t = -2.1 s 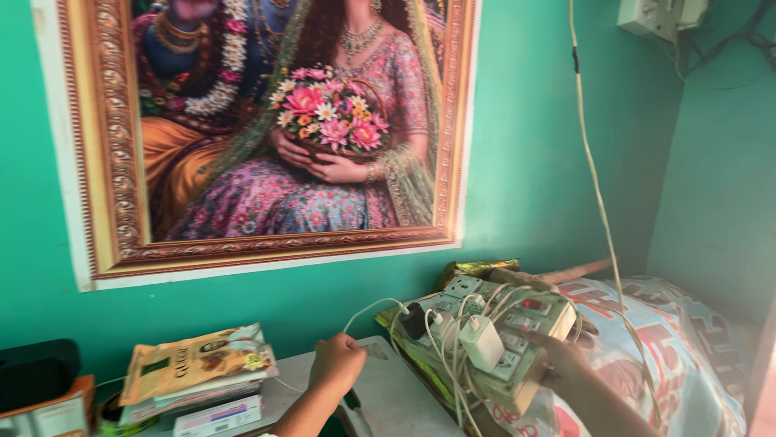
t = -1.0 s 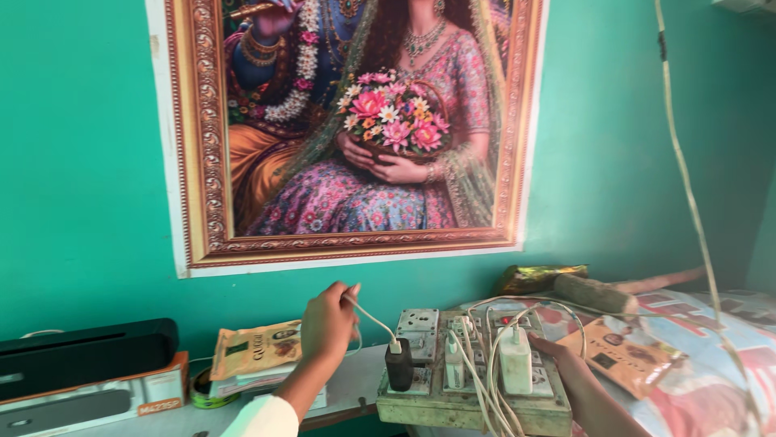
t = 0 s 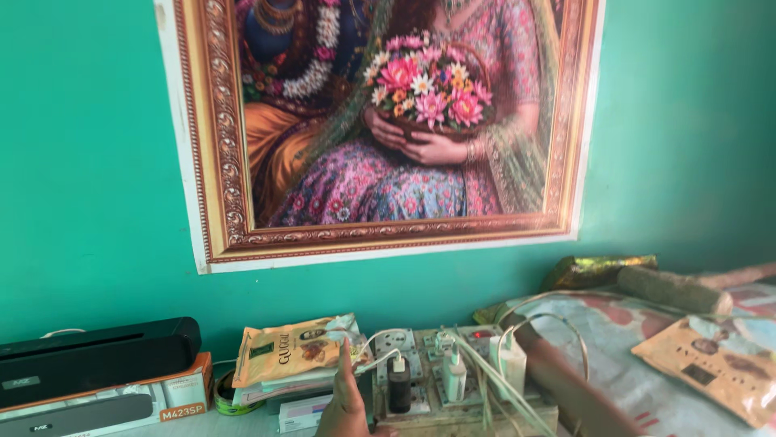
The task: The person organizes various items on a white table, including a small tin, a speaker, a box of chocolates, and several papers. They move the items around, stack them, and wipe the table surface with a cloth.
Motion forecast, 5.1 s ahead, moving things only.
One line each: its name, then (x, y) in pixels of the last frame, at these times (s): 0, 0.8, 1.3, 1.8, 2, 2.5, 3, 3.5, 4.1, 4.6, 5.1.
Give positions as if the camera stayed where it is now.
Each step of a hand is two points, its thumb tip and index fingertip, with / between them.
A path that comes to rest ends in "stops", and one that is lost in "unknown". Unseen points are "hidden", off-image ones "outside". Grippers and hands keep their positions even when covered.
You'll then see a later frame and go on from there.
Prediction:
extension board with chargers and cables: (461, 386) (441, 371) (443, 366) (449, 377) (440, 379) stops
left hand: (397, 423)/(345, 368) (413, 418)/(354, 334) (407, 411)/(357, 332) outside/(358, 348) outside/(394, 390) outside/(399, 429) outside/(431, 434) outside outside outside outside
right hand: (505, 348)/(512, 343) (534, 377)/(521, 363) (528, 372)/(514, 357) (580, 405)/(563, 378) outside outside outside/(481, 423) outside outside outside outside

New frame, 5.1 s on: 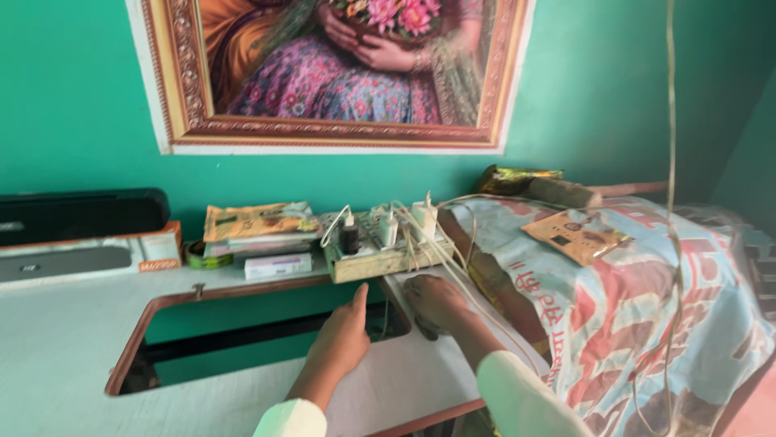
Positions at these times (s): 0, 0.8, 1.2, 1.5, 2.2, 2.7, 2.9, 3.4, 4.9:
crumpled gray-brown cloth: (427, 313) (367, 388) outside (345, 378) (301, 410) (348, 409) (461, 368) (345, 415) (69, 317)
left hand: (356, 331)/(362, 285) (218, 363)/(209, 340) (166, 375)/(160, 345) (182, 380)/(174, 351) (177, 376)/(170, 352) (204, 374)/(199, 349) (251, 377)/(241, 349) (156, 398)/(161, 370) outside
right hand: (407, 293)/(411, 288) (323, 368)/(331, 365) outside (324, 383)/(323, 363) (282, 412)/(316, 394) (325, 417)/(319, 398) (441, 361)/(442, 345) (323, 411)/(334, 390) (45, 324)/(61, 312)

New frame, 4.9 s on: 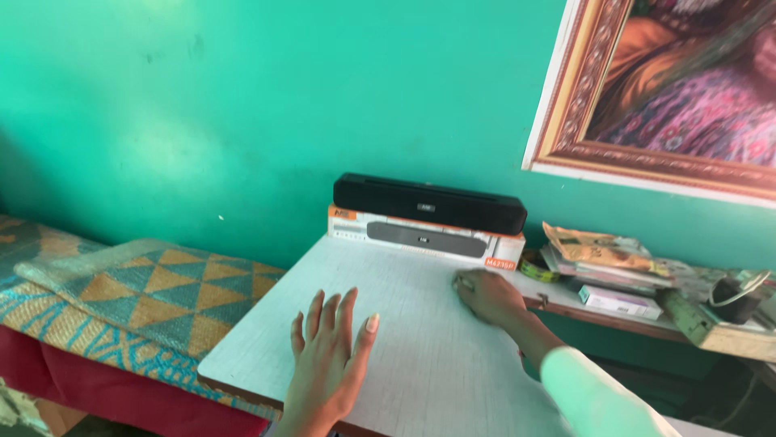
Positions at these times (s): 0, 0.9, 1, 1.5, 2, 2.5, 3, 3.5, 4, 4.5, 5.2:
crumpled gray-brown cloth: (470, 289) (530, 412) (498, 419) (290, 372) (219, 343) (386, 396) (410, 381) (301, 318) (351, 280) (437, 285) (296, 305)
left hand: (372, 323)/(347, 294) (280, 315)/(245, 276) (247, 319)/(210, 286) (172, 348)/(163, 329) (145, 379)/(123, 346) (221, 380)/(193, 337) (230, 313)/(211, 300) (224, 295)/(209, 290) (254, 290)/(222, 284) (280, 297)/(246, 278) (284, 288)/(242, 259)
right hand: (457, 288)/(457, 281) outside/(496, 397) outside/(467, 408) (261, 403)/(255, 363) (201, 385)/(183, 365) outside/(348, 424) (410, 417)/(399, 353) (283, 322)/(289, 309) (334, 279)/(336, 283) (425, 285)/(426, 284) (287, 310)/(275, 296)

